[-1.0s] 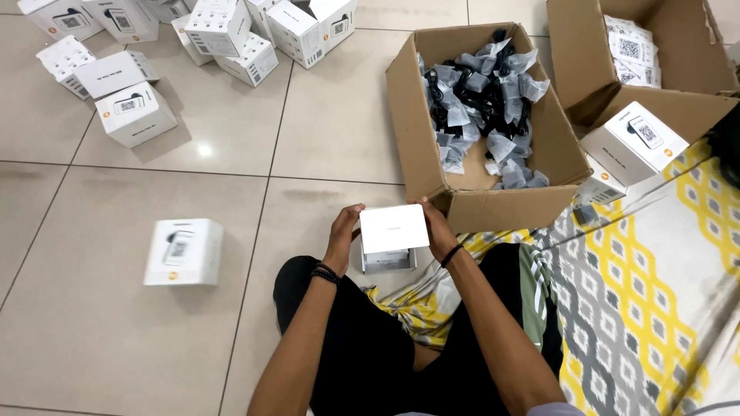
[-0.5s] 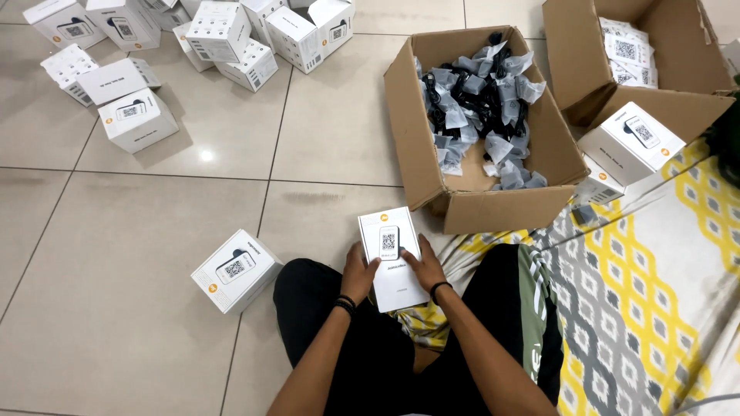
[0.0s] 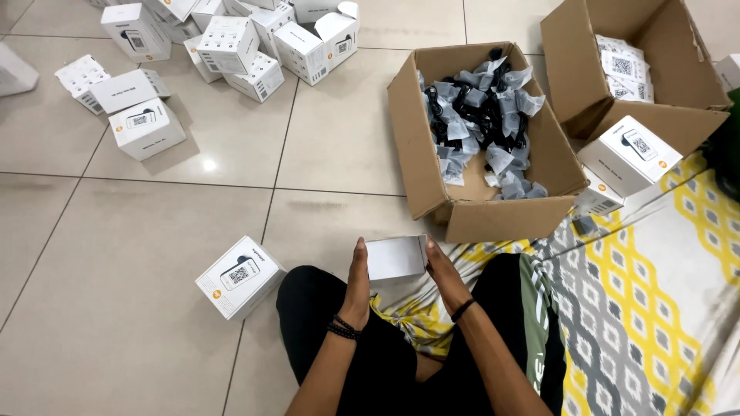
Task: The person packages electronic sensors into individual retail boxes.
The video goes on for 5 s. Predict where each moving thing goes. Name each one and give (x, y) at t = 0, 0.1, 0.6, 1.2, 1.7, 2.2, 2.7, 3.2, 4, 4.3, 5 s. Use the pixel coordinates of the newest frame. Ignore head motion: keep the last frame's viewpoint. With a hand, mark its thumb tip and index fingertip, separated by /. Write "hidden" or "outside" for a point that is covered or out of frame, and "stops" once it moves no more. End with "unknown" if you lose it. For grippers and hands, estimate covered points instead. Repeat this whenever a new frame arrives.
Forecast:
white retail box: (394, 259) (396, 260) (412, 256) (706, 193) (708, 178) hidden hidden hidden hidden hidden hidden
white retail box: (239, 278) (239, 278) (239, 278) (239, 278) (239, 278) (227, 275) (333, 222) (384, 242) (379, 227) (391, 219) (391, 230)
left hand: (357, 247)/(359, 243) (358, 245)/(361, 240) (389, 267)/(375, 252) (577, 254)/(578, 233) (378, 252)/(374, 237) (222, 296)/(211, 301) (302, 234)/(295, 222) (359, 243)/(355, 226) (355, 226)/(336, 208) (394, 285)/(395, 236) (378, 260)/(382, 245)
right hand: (432, 242)/(425, 235) (432, 245)/(424, 237) (438, 256)/(437, 235) (722, 228)/(727, 225) (441, 211)/(436, 207) (254, 278)/(262, 260) (371, 235)/(361, 240) (404, 257)/(412, 258) (411, 246)/(409, 248) (409, 247)/(410, 241) (392, 273)/(398, 259)

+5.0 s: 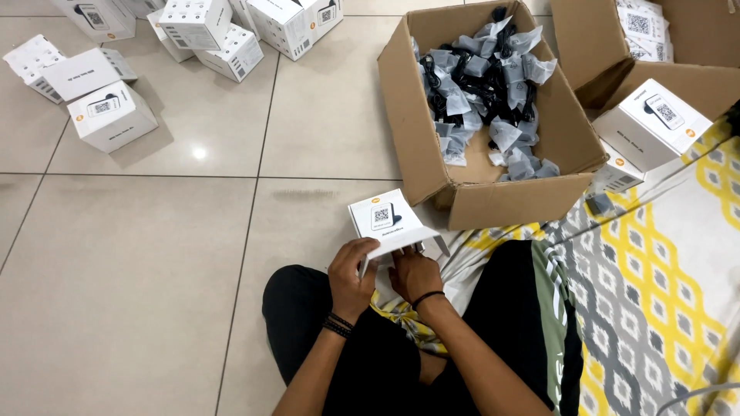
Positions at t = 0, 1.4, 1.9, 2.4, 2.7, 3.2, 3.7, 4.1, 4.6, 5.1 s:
white retail box: (388, 225) (377, 242) (382, 239) stops
white cardboard insert: hidden (328, 196) (296, 234) stops
adapter in translucent bag: hidden hidden hidden hidden (461, 148) (383, 214) (378, 206) (360, 197) (370, 223) (375, 245)
coiled black cable: hidden hidden hidden hidden hidden hidden (440, 96) (456, 124) (378, 245) hidden
left hand: (376, 263)/(380, 246) (327, 213)/(310, 178) (295, 240)/(277, 224) (369, 218)/(367, 205) (407, 211)/(397, 187) (399, 219)/(401, 215) (375, 202)/(387, 202) (352, 191)/(366, 191) (364, 214)/(374, 210) (365, 222)/(366, 227)
right hand: (392, 272)/(398, 256) (380, 281)/(388, 278) (427, 195)/(433, 189) (449, 137)/(451, 133) (476, 133)/(467, 136) (444, 115)/(447, 117) (449, 110)/(444, 103) (478, 117)/(477, 114) (382, 223)/(378, 221) (373, 265)/(379, 231)

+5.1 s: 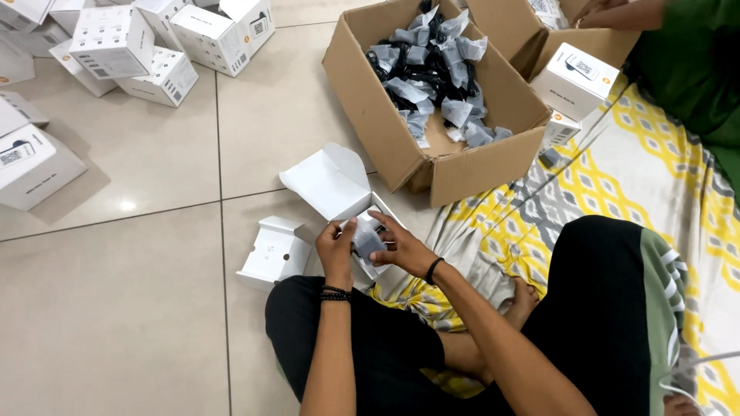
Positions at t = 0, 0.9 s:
left hand: (351, 219)/(352, 224) (347, 242)/(339, 219)
right hand: (371, 258)/(367, 224) (362, 223)/(368, 231)

